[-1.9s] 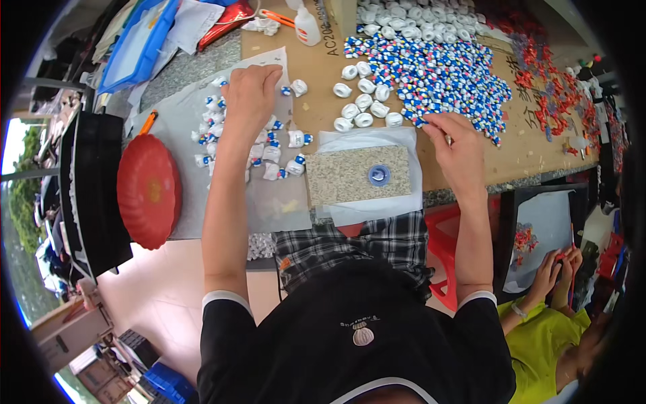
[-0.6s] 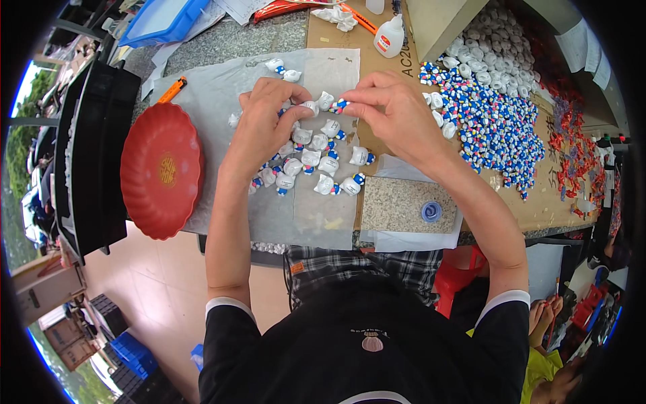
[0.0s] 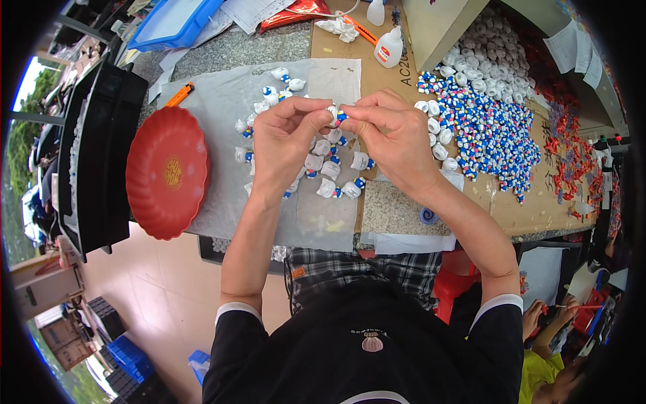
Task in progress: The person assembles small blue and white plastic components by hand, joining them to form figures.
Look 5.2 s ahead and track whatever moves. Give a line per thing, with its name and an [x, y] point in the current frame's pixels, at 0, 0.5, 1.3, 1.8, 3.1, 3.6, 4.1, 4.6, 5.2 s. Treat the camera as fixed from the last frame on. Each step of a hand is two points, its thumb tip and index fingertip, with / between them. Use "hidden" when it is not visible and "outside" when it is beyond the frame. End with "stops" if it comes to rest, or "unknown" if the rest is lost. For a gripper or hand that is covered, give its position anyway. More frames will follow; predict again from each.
crumpled white tissue: [337, 27] [337, 27] [337, 27] [337, 27] [352, 97] [378, 86] stops
white figure head: [332, 114] [328, 127] [329, 99] [330, 85] stops
blue figure body: [341, 117] [336, 131] [338, 104] [340, 90] stops
white figure head: [328, 108] [328, 108] [328, 108] [318, 86] [319, 218] [317, 217] [346, 222] [365, 236] [386, 252]
white figure head: hidden hidden hidden hidden hidden [414, 122] [412, 121] [406, 256] [409, 253]
left hand: [327, 113]/[329, 106] [322, 124]/[324, 117] [349, 85]/[349, 70] [329, 98]/[324, 78] [315, 227]/[316, 205] [316, 228]/[316, 205] [343, 232]/[347, 206] [392, 245]/[406, 239] [404, 255]/[411, 239]
right hand: [349, 126]/[345, 114] [340, 140]/[337, 127] [411, 109]/[408, 101] [403, 118]/[404, 113] [365, 112]/[361, 104] [393, 78]/[399, 71] [412, 127]/[414, 112] [412, 269]/[399, 245] [477, 196]/[480, 182]

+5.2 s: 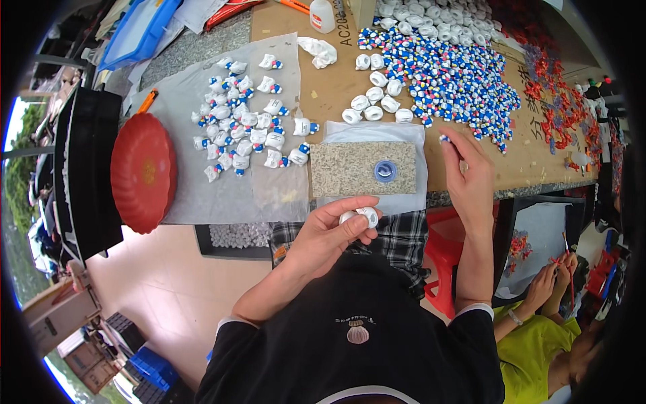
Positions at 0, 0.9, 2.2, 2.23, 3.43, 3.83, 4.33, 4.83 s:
white figure head: [348, 218] [329, 213] [240, 186] [241, 185] [357, 214] [346, 205] [364, 204] [352, 186]
white figure head: [367, 216] [349, 203] hidden hidden [277, 176] stops
blue figure body: [444, 139] [384, 174] [252, 160] [254, 159] [266, 182] stops
blue figure body: hidden hidden hidden hidden [399, 174] [389, 171] [380, 203] [366, 191]
left hand: [362, 219]/[372, 201] [344, 210]/[350, 188] [260, 167]/[246, 150] [261, 167]/[246, 150] [356, 208]/[373, 193] [346, 212]/[349, 183] [369, 218]/[369, 190] [356, 199]/[355, 173]
right hand: [445, 148]/[446, 132] [395, 178]/[389, 166] [443, 133]/[444, 123] [441, 131]/[442, 122] [407, 181]/[403, 166] [395, 181]/[393, 168] [382, 210]/[378, 197] [370, 200]/[366, 184]

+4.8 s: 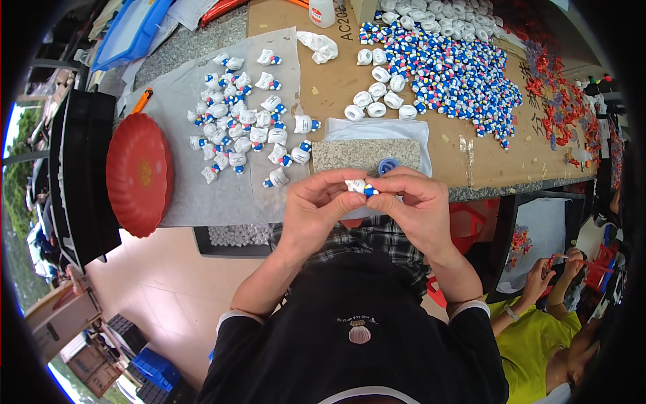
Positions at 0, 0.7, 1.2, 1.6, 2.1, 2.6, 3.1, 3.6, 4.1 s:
white figure head: [355, 186] [312, 136] [284, 106] stops
blue figure body: [369, 190] hidden hidden hidden hidden hidden hidden hidden [296, 111]
white figure head: [354, 112] [356, 110] [338, 134] [341, 173] [369, 180] [365, 172] [329, 118] [299, 78] [299, 78]
blue figure body: hidden [418, 109] [434, 130] [388, 168] [388, 179] [375, 174] [303, 86] stops
white figure head: [362, 99] [362, 99] [362, 99] [362, 99] [362, 99] [362, 99] [362, 99] [351, 124] [372, 191]
blue figure body: hidden hidden hidden hidden hidden hidden hidden [434, 130] [425, 164]
left hand: [359, 198]/[358, 172] [349, 118]/[348, 102] [338, 139]/[335, 117] [337, 176]/[339, 149] [372, 191]/[366, 168] [369, 182]/[365, 161] [313, 93]/[311, 73] [361, 138]/[359, 116] [372, 203]/[376, 176]
right hand: [374, 200]/[370, 183] [426, 116]/[423, 107] [434, 137]/[432, 121] [397, 172]/[396, 162] [396, 180]/[391, 168] [380, 180]/[374, 166] [428, 105]/[431, 98] [437, 134]/[435, 120] [430, 165]/[421, 147]

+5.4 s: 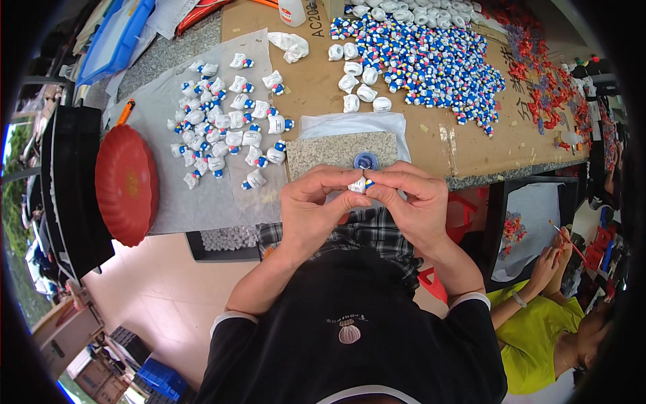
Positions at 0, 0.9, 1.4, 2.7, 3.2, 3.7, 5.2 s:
white figure head: [357, 186] hidden hidden [321, 94] stops
blue figure body: [369, 185] hidden hidden [321, 85] stops
white figure head: [351, 103] [351, 103] [354, 93] [340, 171] [356, 175] [319, 128] [294, 92]
blue figure body: hidden [411, 99] [411, 111] [366, 166] [370, 178] [335, 131] [289, 103]
white figure head: [366, 93] [366, 93] [366, 93] [366, 93] [366, 93] [366, 93] [330, 158]
left hand: [362, 197]/[358, 175] [328, 100]/[325, 82] [357, 106]/[357, 83] [339, 179]/[340, 155] [358, 185]/[357, 163] [326, 140]/[321, 121] [334, 168]/[332, 140]
right hand: [370, 189]/[368, 176] [407, 102]/[415, 98] [414, 117]/[418, 108] [375, 176]/[368, 161] [372, 186]/[368, 167] [384, 145]/[378, 126] [378, 168]/[370, 157]

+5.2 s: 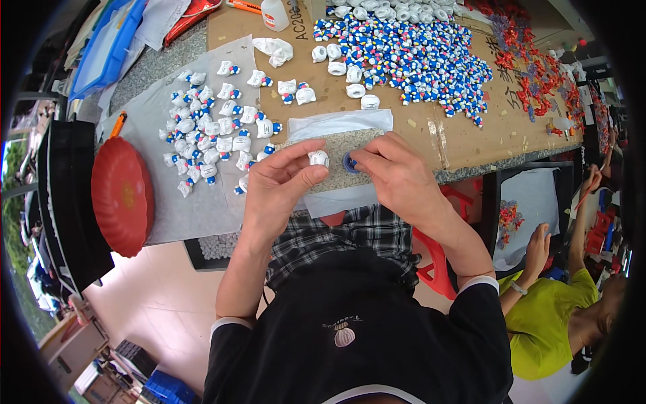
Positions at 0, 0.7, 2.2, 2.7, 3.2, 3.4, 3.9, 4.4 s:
white figure head: [318, 159] [342, 170] hidden [297, 73] stops
blue figure body: [353, 163] [356, 171] hidden [293, 83] stops
white figure head: [337, 68] [337, 68] [327, 77] [337, 125] [345, 176] [337, 172] [322, 171] [341, 175]
blue figure body: hidden hidden [414, 117] [373, 174] [368, 171] [375, 156] [353, 165] [356, 176]
left hand: [322, 168]/[319, 141] [346, 180]/[341, 159] [327, 90]/[327, 72] [356, 171]/[370, 170] [354, 177]/[361, 169] [339, 176]/[345, 153] [325, 180]/[325, 154] [346, 186]/[341, 164]
right hand: [367, 165]/[358, 155] [361, 173]/[353, 160] [417, 125]/[413, 109] [371, 183]/[370, 166] [375, 179]/[371, 161] [381, 167]/[375, 150] [364, 175]/[359, 161] [361, 181]/[355, 168]

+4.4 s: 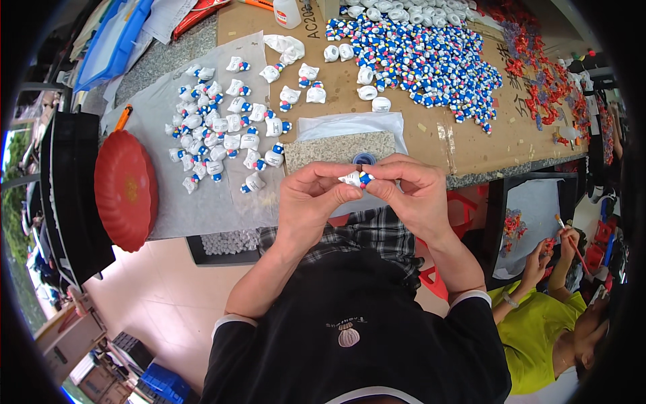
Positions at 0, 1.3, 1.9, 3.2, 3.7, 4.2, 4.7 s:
white figure head: [351, 179] hidden [302, 97] stops
blue figure body: [365, 180] hidden [310, 107] [310, 107] [310, 107] hidden hidden
white figure head: [367, 93] [368, 98] [365, 160] [354, 167] [339, 142] [320, 103] [319, 101]
blue figure body: hidden [417, 109] [386, 160] [366, 168] [355, 145] [331, 104] [331, 103]
blue figure body: hidden hidden hidden hidden hidden [425, 101] [419, 122]
left hand: [354, 189]/[351, 167] [366, 106]/[367, 90] [375, 169]/[376, 150] [356, 178]/[349, 156] [345, 152]/[338, 133] [325, 105]/[324, 89] [372, 88]/[367, 68]
right hand: [369, 185]/[364, 172] [419, 117]/[420, 106] [394, 160]/[384, 153] [372, 168]/[366, 156] [373, 146]/[367, 129] [428, 108]/[427, 99] [420, 129]/[421, 118]

